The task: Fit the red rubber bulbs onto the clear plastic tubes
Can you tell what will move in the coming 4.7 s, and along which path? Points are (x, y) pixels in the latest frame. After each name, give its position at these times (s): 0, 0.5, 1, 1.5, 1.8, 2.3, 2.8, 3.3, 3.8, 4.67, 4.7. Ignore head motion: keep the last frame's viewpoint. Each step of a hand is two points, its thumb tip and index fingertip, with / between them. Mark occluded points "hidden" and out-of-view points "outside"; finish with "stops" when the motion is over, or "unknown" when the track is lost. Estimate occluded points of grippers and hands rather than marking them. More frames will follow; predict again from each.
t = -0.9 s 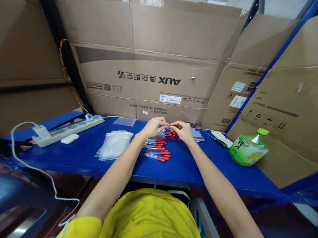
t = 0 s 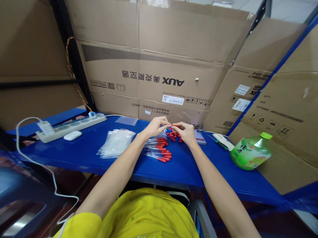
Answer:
clear plastic tube: (166, 126) (167, 125) (167, 124) (167, 125) (167, 122) (166, 119) (163, 120) stops
left hand: (172, 126)/(173, 127) (172, 125)/(173, 125) (172, 126)/(172, 125) (172, 126)/(172, 126) (171, 122)/(171, 122) (156, 110)/(161, 116) (154, 111)/(155, 118) stops

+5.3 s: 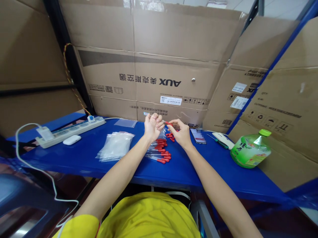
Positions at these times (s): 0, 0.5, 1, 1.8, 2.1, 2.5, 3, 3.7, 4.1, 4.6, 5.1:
left hand: (151, 113)/(154, 119) (151, 112)/(154, 120) (153, 112)/(155, 121) (155, 113)/(156, 121) (154, 112)/(157, 120) (156, 110)/(157, 119) (157, 113)/(154, 121) (160, 116)/(156, 122) (159, 113)/(158, 121) (150, 112)/(155, 119) (151, 111)/(153, 118)
right hand: (168, 125)/(169, 125) (167, 127)/(167, 130) (167, 128)/(170, 134) (168, 128)/(171, 134) (170, 127)/(171, 132) (171, 124)/(169, 130) (166, 130)/(167, 130) (168, 129)/(168, 132) (169, 127)/(169, 129) (168, 127)/(167, 127) (168, 126)/(168, 131)

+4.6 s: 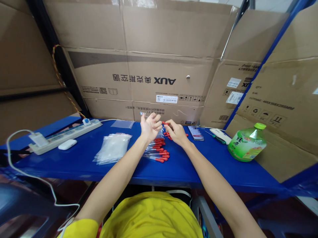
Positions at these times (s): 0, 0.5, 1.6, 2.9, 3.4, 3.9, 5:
left hand: (146, 111)/(152, 118) (147, 110)/(150, 117) (149, 112)/(151, 119) (149, 112)/(151, 120) (150, 113)/(152, 121) (146, 113)/(149, 117) (157, 137)/(160, 137)
right hand: (165, 126)/(164, 126) (165, 125)/(165, 130) (165, 125)/(165, 130) (165, 126)/(165, 130) (165, 127)/(165, 131) (165, 127)/(165, 129) (164, 139)/(164, 138)

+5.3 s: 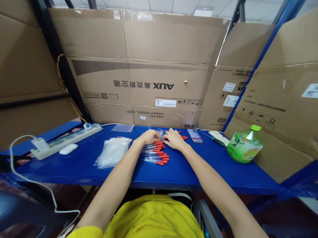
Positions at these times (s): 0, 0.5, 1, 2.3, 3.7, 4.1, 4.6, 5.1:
clear plastic tube: hidden hidden (159, 136) (162, 128) stops
red rubber bulb: hidden hidden hidden (175, 124) (167, 126) stops
left hand: (157, 140)/(160, 141) (157, 140)/(160, 139) (158, 138)/(159, 138) (163, 128)/(162, 130) (165, 126)/(166, 128) (166, 127)/(167, 130) (166, 129)/(168, 131) (165, 127)/(165, 131)
right hand: (164, 141)/(164, 142) (164, 140)/(165, 141) (164, 137)/(165, 137) (172, 125)/(174, 125) (167, 127)/(165, 127) stops

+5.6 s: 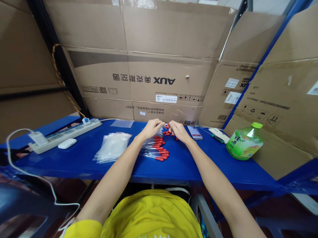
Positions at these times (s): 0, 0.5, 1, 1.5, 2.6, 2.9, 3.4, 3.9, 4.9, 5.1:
left hand: (165, 123)/(166, 127) (167, 125)/(167, 128) (167, 125)/(167, 125) (168, 124)/(168, 127) (168, 124)/(167, 127) (168, 123)/(166, 127) (167, 126)/(165, 129) (168, 123)/(167, 129) (154, 135)/(155, 134) (155, 135)/(156, 133)
right hand: (170, 122)/(168, 129) (170, 124)/(168, 129) (171, 122)/(171, 129) (171, 122)/(172, 128) (171, 120)/(169, 127) (170, 122)/(171, 127) (169, 123)/(171, 128) (173, 116)/(172, 127) (163, 137)/(163, 137) (165, 136)/(164, 136)

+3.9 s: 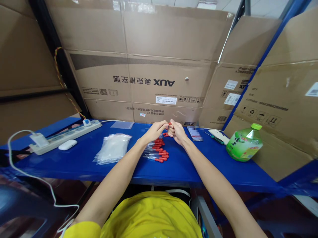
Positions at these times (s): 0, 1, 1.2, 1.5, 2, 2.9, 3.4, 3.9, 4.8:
clear plastic tube: hidden hidden hidden hidden hidden hidden (153, 136) (156, 127) (159, 127)
left hand: (168, 125)/(167, 130) (154, 137)/(155, 135) (155, 136)/(156, 135) (156, 138)/(157, 137) (153, 138)/(157, 135) (153, 137)/(156, 137) (154, 138)/(155, 137) (154, 127)/(154, 129) (160, 128)/(159, 131)
right hand: (172, 118)/(172, 128) (163, 138)/(163, 138) (165, 138)/(164, 137) (165, 138)/(165, 137) (162, 137)/(164, 136) (159, 136)/(159, 135) (164, 137)/(165, 136) (167, 136)/(167, 136) (178, 134)/(176, 133)

